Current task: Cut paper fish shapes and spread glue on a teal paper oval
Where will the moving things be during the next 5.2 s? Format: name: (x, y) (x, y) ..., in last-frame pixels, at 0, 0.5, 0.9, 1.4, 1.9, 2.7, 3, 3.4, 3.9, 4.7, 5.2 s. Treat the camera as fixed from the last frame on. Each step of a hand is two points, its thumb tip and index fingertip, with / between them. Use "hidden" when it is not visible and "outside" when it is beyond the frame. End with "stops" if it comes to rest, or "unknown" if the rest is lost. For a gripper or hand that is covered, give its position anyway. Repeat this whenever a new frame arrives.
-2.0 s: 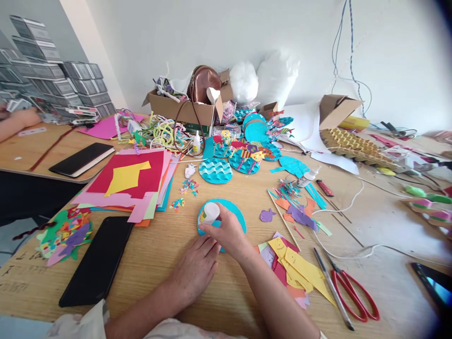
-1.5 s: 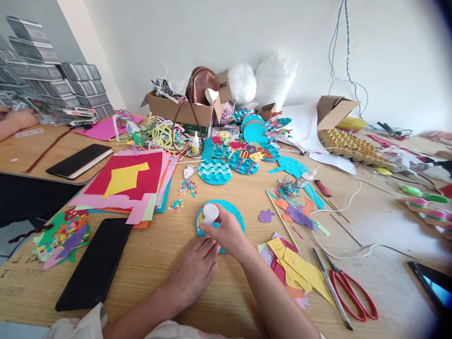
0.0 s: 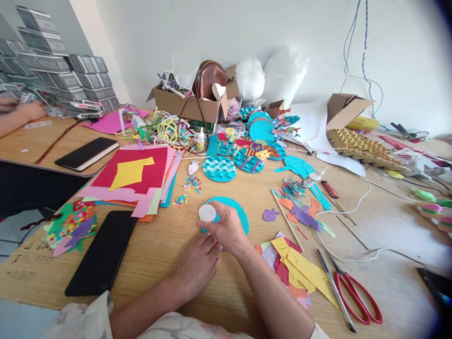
small white glue bottle with yellow label: (206, 215) (206, 218) (209, 215) (208, 213) (207, 216) (208, 214) (209, 214) (217, 210) (223, 210) (216, 211) (207, 213)
right hand: (200, 219)/(207, 222) (198, 223)/(206, 224) (200, 224)/(206, 220) (201, 221)/(206, 219) (198, 221)/(208, 222) (202, 216)/(211, 220) (202, 218)/(209, 221) (207, 218)/(214, 214) (220, 209)/(220, 207) (206, 219)/(212, 215) (201, 219)/(207, 220)

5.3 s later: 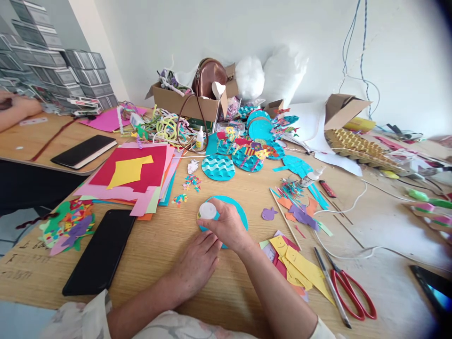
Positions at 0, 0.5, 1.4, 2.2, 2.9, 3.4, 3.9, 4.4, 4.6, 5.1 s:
small white glue bottle with yellow label: (207, 212) (208, 215) (217, 212) (232, 205) (214, 215) (211, 216) stops
left hand: (214, 255)/(223, 247) (212, 255)/(223, 245) (214, 254)/(223, 243) (209, 222)/(210, 220) (215, 259)/(224, 248) stops
right hand: (199, 217)/(206, 219) (200, 218)/(209, 222) (207, 220)/(214, 215) (239, 197)/(233, 201) (204, 225)/(211, 219) (202, 226)/(209, 223) (202, 222)/(209, 223) stops

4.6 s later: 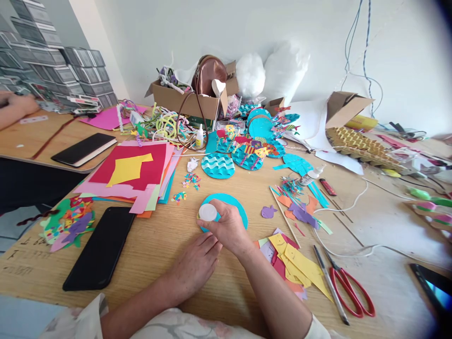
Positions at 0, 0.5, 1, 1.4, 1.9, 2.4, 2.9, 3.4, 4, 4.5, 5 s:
small white glue bottle with yellow label: (208, 214) (207, 214) (221, 220) (230, 230) (238, 215) (239, 213) (231, 219) (234, 215) (242, 212) (244, 211) (247, 207)
left hand: (214, 254)/(222, 249) (214, 254)/(222, 249) (215, 253)/(223, 244) (216, 253)/(224, 245) (214, 254)/(224, 245) (216, 242)/(226, 233) (231, 216)/(242, 213) (226, 217)/(238, 214) (217, 212)/(221, 213) (216, 208)/(220, 208) (219, 248)/(219, 259)
right hand: (200, 217)/(209, 221) (200, 218)/(208, 221) (210, 228)/(213, 217) (224, 238)/(225, 223) (238, 219)/(241, 208) (247, 206)/(237, 210) (234, 205)/(222, 213) (240, 207)/(229, 210) (251, 212)/(246, 207) (254, 211)/(250, 208) (247, 211)/(248, 200)

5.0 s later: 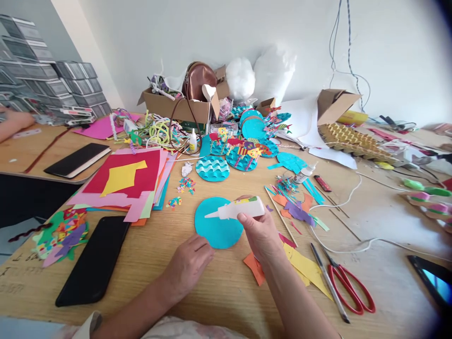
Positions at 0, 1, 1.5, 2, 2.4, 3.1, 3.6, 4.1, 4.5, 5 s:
small white glue bottle with yellow label: (239, 209) (211, 221) (207, 220) (206, 219) (205, 221) (203, 221) (207, 220) (208, 216) (218, 207) (217, 211)
left hand: (214, 252)/(215, 263) (211, 264)/(217, 251) (214, 266)/(218, 250) (214, 266)/(218, 251) (214, 265)/(218, 251) (214, 264)/(217, 251) (214, 264)/(218, 250) (212, 259)/(217, 246) (210, 240)/(212, 245) (214, 246)/(217, 245)
right hand: (238, 213)/(240, 201) (201, 230)/(204, 216) (198, 229)/(204, 221) (197, 225)/(204, 223) (197, 225)/(205, 227) (195, 225)/(204, 227) (201, 228)/(201, 217) (201, 225)/(205, 219) (209, 215)/(214, 209) (208, 220)/(212, 215)

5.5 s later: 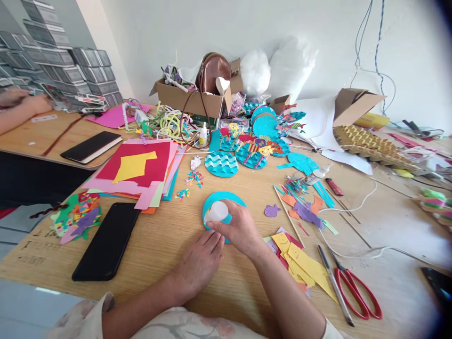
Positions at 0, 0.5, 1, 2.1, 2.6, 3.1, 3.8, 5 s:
right hand: (208, 221)/(213, 216) (207, 219)/(215, 219) (207, 217)/(213, 219) (204, 219)/(212, 221) (209, 217)/(208, 211) (205, 222)/(203, 204) (207, 220)/(211, 213) (205, 215)/(211, 216)

